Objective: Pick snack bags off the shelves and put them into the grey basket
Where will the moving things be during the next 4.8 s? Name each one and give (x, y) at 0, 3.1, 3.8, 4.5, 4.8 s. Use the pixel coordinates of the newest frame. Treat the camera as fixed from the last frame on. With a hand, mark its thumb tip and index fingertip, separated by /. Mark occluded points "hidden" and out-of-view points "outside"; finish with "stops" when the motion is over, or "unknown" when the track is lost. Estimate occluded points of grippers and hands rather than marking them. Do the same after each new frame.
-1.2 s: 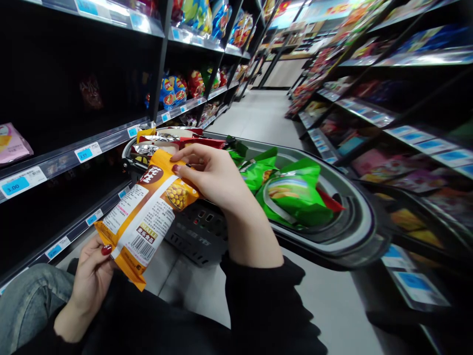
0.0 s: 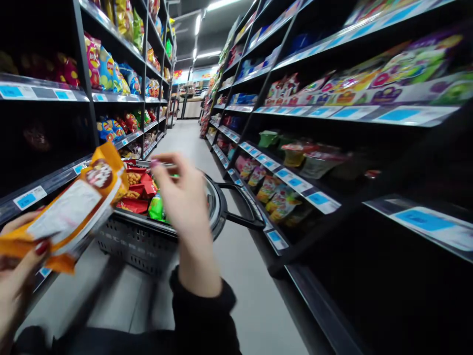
orange peanut snack bag: (72, 212) (163, 191) stops
orange peanut snack bag: hidden (26, 291) (57, 277) (86, 234) (87, 238)
left hand: (61, 225)/(57, 207) (12, 308)/(25, 259) (59, 280)/(90, 275) (85, 291)/(75, 259) (88, 300)/(81, 288)
right hand: (153, 165)/(149, 165) (94, 232)/(86, 217) (54, 250)/(46, 222) (94, 190)/(94, 177) (94, 192)/(92, 186)

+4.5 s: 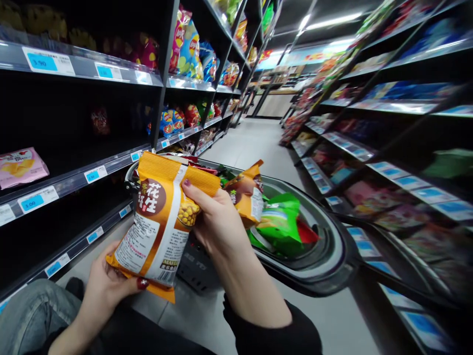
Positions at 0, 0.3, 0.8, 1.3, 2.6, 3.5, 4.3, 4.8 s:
orange peanut snack bag: (157, 225) (156, 229) (156, 245) (152, 247) (155, 230) (164, 229) (160, 230) (161, 231)
left hand: (148, 281)/(135, 244) (150, 292)/(140, 275) (154, 304)/(140, 302) (151, 305)/(141, 301) (155, 292)/(154, 269) (156, 282)/(161, 280) (152, 284)/(159, 294) (152, 284)/(156, 298)
right hand: (182, 181)/(178, 166) (174, 182)/(167, 175) (162, 186)/(158, 181) (157, 192)/(155, 188) (175, 183)/(173, 177) (188, 184)/(191, 182) (181, 186)/(184, 185) (180, 186)/(183, 184)

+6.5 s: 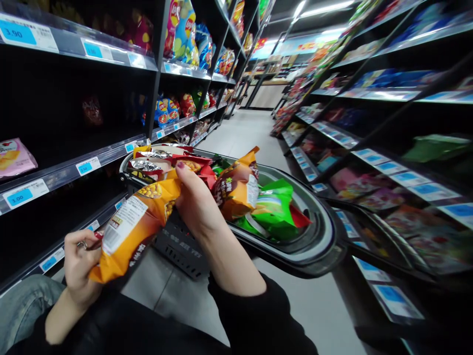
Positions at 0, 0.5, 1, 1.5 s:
orange peanut snack bag: (135, 227) (155, 222) (157, 232) (153, 232)
left hand: (106, 249)/(105, 255) (132, 256)/(136, 252) (141, 262)/(142, 283) (141, 261)/(142, 282)
right hand: (175, 164)/(171, 170) (178, 173)/(178, 177) (176, 182)/(181, 191) (171, 182)/(181, 191)

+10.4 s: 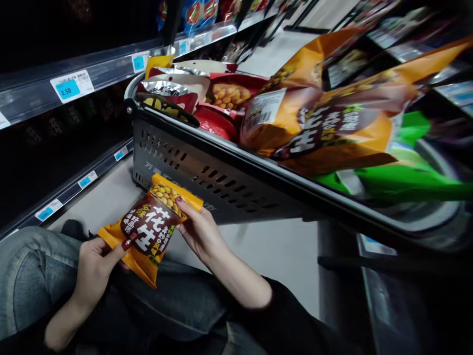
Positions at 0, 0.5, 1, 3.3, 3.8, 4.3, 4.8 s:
orange peanut snack bag: (150, 229) (150, 223) (120, 236) (208, 229) (163, 195) stops
left hand: (126, 241)/(125, 256) (131, 238)/(130, 247) (64, 264)/(76, 259) (169, 293)/(166, 252) (141, 267)/(132, 244) (139, 266)/(137, 253) (140, 265)/(139, 250)
right hand: (175, 198)/(172, 194) (172, 196)/(169, 192) (192, 181)/(171, 171) (246, 101)/(188, 112) (196, 115)/(185, 110) (183, 121)/(180, 115) (185, 122)/(179, 112)

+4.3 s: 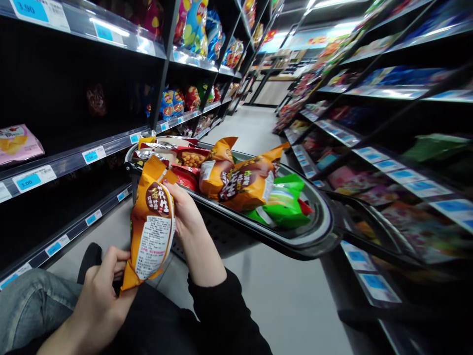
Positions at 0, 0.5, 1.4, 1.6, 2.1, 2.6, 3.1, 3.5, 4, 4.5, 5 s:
orange peanut snack bag: (152, 224) (152, 225) (152, 223) (151, 223) (151, 223) (151, 222) (152, 222) (153, 220) (154, 215) stops
left hand: (137, 276)/(136, 264) (138, 276)/(137, 263) (138, 274)/(136, 261) (139, 273)/(137, 261) (139, 272)/(136, 261) (140, 271)/(137, 258) (140, 271)/(136, 259) (139, 271)/(135, 256) (134, 262)/(127, 237) (140, 263)/(144, 250) (139, 266)/(144, 249)
right hand: (160, 182)/(159, 179) (161, 182)/(159, 177) (161, 182)/(159, 176) (161, 182)/(158, 176) (161, 182)/(159, 176) (163, 182)/(160, 175) (164, 181)/(161, 173) (166, 181)/(163, 174) (176, 181)/(177, 176) stops

